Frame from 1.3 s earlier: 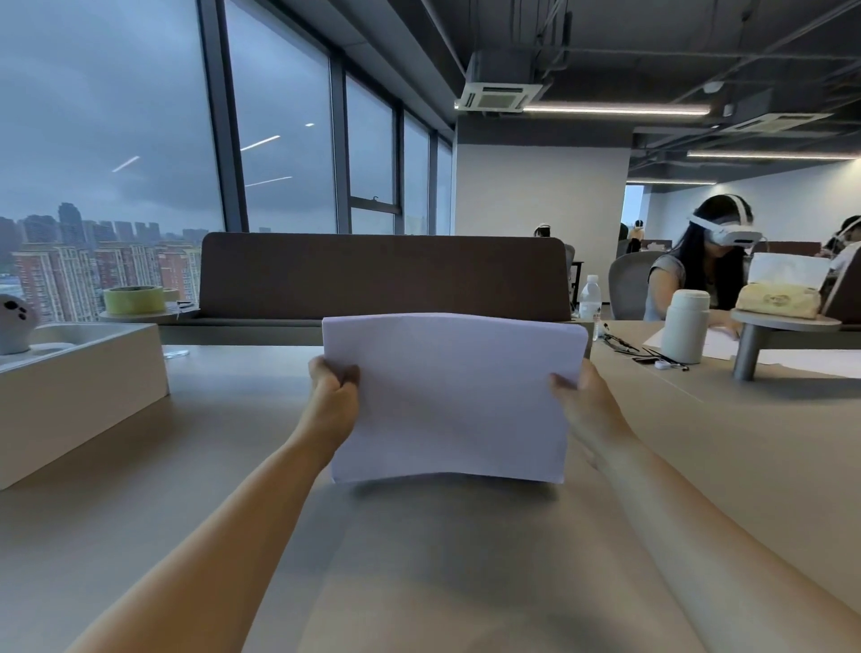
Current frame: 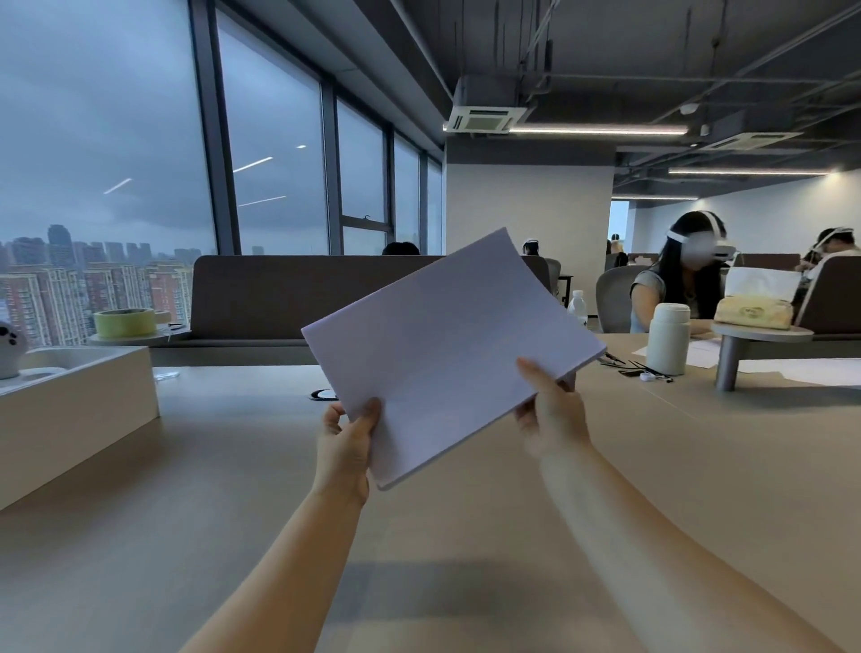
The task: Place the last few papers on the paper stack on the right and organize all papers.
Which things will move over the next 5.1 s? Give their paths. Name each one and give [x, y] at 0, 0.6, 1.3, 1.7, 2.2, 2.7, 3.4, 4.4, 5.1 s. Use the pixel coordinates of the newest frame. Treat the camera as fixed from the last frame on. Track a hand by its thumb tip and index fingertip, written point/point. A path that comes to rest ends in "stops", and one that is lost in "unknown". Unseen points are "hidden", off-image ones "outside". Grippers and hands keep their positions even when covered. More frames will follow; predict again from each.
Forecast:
stack of white paper sheets: [451, 357] [459, 396] [451, 392] [451, 390] [430, 392] [447, 396] [424, 421] [404, 453] [406, 434]
left hand: [379, 402]/[360, 410] [375, 412]/[384, 407] [380, 432]/[376, 425] [384, 480]/[374, 478] [420, 464]/[411, 445] [353, 439]/[318, 443] [325, 449]/[324, 438] [313, 467]/[307, 469] [326, 443]/[318, 436]
right hand: [515, 364]/[533, 357] [511, 363]/[514, 343] [494, 398]/[494, 383] [495, 466]/[490, 449] [479, 409]/[485, 403] [514, 408]/[511, 394] [493, 431]/[494, 409] [475, 465]/[488, 460] [473, 444]/[493, 431]

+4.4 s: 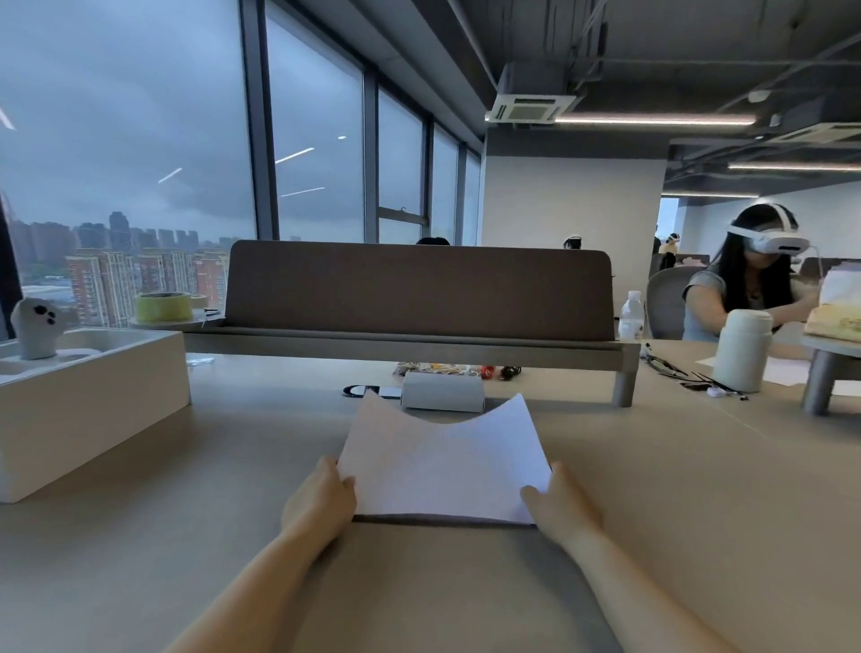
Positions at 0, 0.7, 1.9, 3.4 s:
stack of white paper sheets: [444, 466] [445, 443] stops
left hand: [344, 474]/[338, 475] [358, 447]/[350, 437] [368, 435]/[355, 438] [348, 471]/[340, 465]
right hand: [526, 487]/[541, 482] [522, 460]/[544, 447] [512, 449]/[536, 446] [542, 484]/[544, 477]

